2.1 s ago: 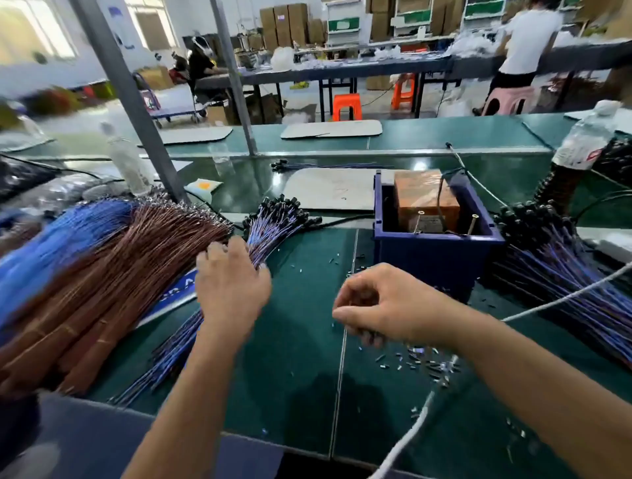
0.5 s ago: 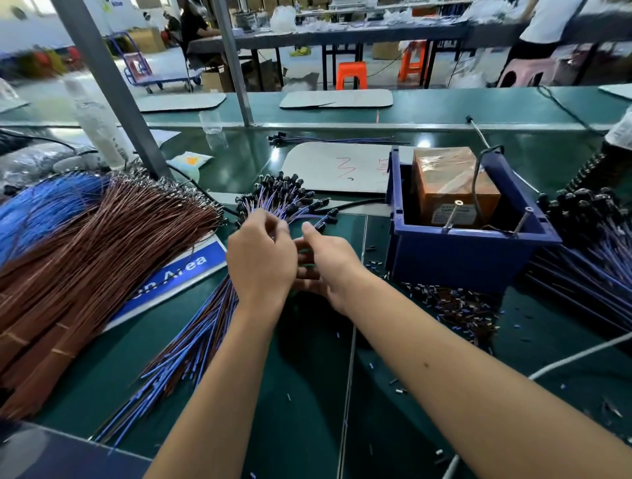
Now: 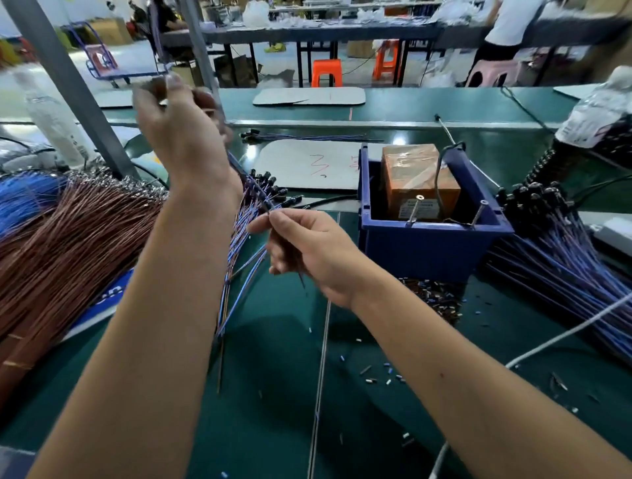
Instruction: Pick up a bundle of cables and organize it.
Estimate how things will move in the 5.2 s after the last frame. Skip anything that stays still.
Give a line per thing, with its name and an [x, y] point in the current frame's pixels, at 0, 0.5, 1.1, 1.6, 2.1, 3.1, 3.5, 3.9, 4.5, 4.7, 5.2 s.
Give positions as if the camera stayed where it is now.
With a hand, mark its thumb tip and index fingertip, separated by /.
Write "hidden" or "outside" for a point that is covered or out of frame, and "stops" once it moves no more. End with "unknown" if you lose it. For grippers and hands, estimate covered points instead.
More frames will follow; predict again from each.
blue and brown cable with black indicator lamp: [235, 163] [398, 254] [389, 285] [391, 280] [396, 277] [401, 272] [380, 277] [394, 296] [398, 302] stops
left hand: [172, 95]/[181, 98] [389, 198]/[386, 213] [394, 277]/[404, 273] [402, 278]/[405, 278] [413, 276]/[412, 281] [423, 262]/[423, 267] [375, 233]/[377, 227] [379, 233]/[390, 225] [383, 235]/[393, 230] stops
right hand: [271, 214]/[252, 235] [440, 261]/[436, 261] [435, 280]/[434, 282] [435, 273]/[435, 276] [442, 268]/[443, 272] [440, 262]/[438, 262] [491, 240]/[484, 242] [501, 235]/[493, 225] [498, 237]/[487, 228] stops

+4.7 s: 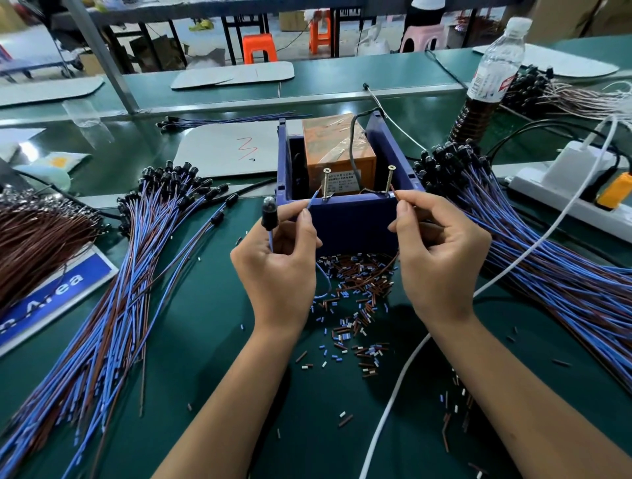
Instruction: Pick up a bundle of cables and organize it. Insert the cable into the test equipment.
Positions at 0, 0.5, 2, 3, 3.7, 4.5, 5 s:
blue and brown cable with black indicator lamp: [325, 281] [327, 280] outside [513, 232] hidden hidden hidden
blue and brown cable with black indicator lamp: hidden hidden hidden hidden hidden [157, 254] [163, 224]
left hand: [300, 214]/[309, 207] [299, 213]/[308, 208] outside [495, 174]/[451, 170] [336, 223]/[331, 249] [184, 234]/[173, 234] [79, 129]/[100, 130]
right hand: [409, 201]/[398, 194] [409, 201]/[399, 194] outside [535, 234]/[553, 242] [474, 207]/[475, 213] [214, 274]/[215, 273] [158, 218]/[142, 240]

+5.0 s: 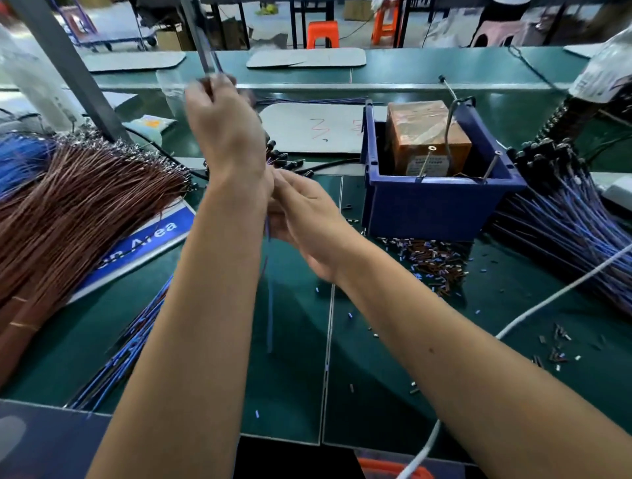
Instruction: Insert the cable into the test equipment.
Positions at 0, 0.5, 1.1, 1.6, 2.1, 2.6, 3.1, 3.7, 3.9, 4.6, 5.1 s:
blue and brown cable with black indicator lamp: [267, 183] [274, 179] [425, 225] [417, 223] [389, 207] [426, 240] [415, 268] [409, 267] stops
left hand: [213, 87]/[231, 89] [199, 90]/[213, 122] [435, 223]/[428, 233] [421, 227]/[411, 245] [401, 207]/[405, 228] [403, 189]/[416, 196] [392, 193]/[411, 185] [391, 197]/[406, 187] [390, 198]/[405, 189] [386, 200]/[405, 194] [393, 198]/[410, 193]
right hand: [267, 175]/[249, 193] [382, 215]/[384, 233] [451, 225]/[451, 234] [451, 231]/[457, 247] [452, 237]/[450, 225] [477, 196]/[471, 203] [499, 191]/[487, 209] stops

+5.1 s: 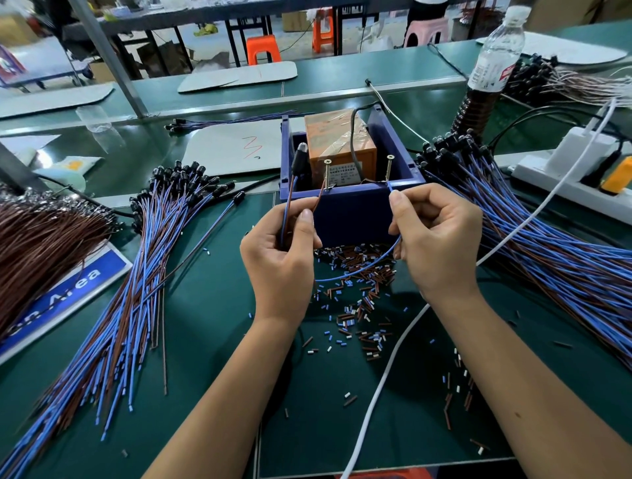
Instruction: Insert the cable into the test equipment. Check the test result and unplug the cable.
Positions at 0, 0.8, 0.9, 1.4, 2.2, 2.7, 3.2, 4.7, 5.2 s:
blue and brown cable with black indicator lamp: [331, 279] [335, 280] [335, 283] [337, 285] [336, 282] [335, 282] [336, 281] hidden [240, 100]
left hand: [303, 214]/[316, 207] [307, 205]/[316, 189] [309, 208]/[316, 188] [311, 207]/[317, 189] [313, 206]/[322, 184] [311, 208]/[320, 185] [310, 208]/[318, 190] unknown
right hand: [396, 191]/[392, 209] [406, 187]/[395, 181] [406, 189]/[394, 180] [410, 186]/[398, 178] stops

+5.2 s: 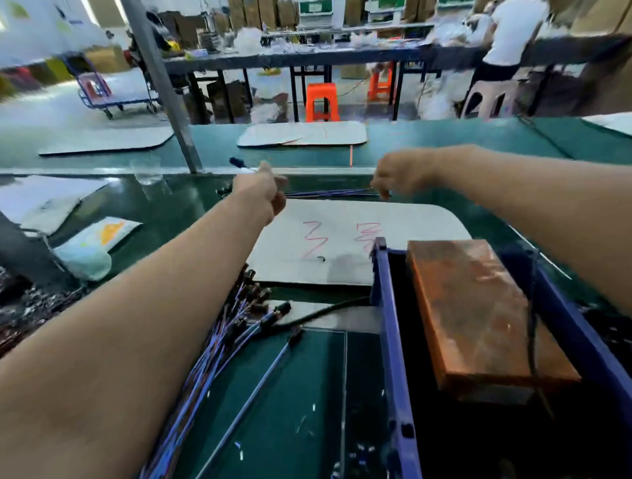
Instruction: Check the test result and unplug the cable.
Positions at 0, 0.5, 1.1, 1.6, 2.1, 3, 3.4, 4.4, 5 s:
blue and brown cable with black indicator lamp: [227, 435] [227, 435] [268, 369] outside outside outside outside outside outside
left hand: [263, 165]/[281, 181] [278, 171]/[278, 179] [268, 362]/[246, 349] [129, 279]/[140, 304] outside outside outside outside outside
right hand: [387, 186]/[387, 199] [373, 193]/[379, 179] [239, 303]/[228, 273] outside outside outside outside outside outside

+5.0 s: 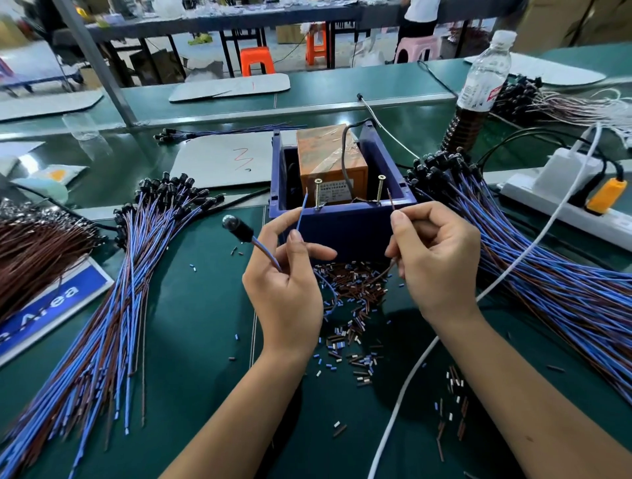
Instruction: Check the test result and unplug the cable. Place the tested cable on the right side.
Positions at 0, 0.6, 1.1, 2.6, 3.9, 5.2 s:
blue and brown cable with black indicator lamp: [326, 284] [327, 300] [435, 297] [523, 231] hidden hidden
blue and brown cable with black indicator lamp: hidden hidden hidden hidden [123, 267] [320, 250]
left hand: [292, 231]/[299, 216] [293, 238]/[307, 225] [423, 223]/[440, 218] [501, 170]/[481, 221] [134, 238]/[118, 241] [331, 243]/[318, 237]
right hand: [399, 211]/[395, 226] [394, 218]/[387, 231] [503, 211]/[511, 207] [582, 249]/[567, 237] [201, 290]/[211, 281] [344, 256]/[348, 276]

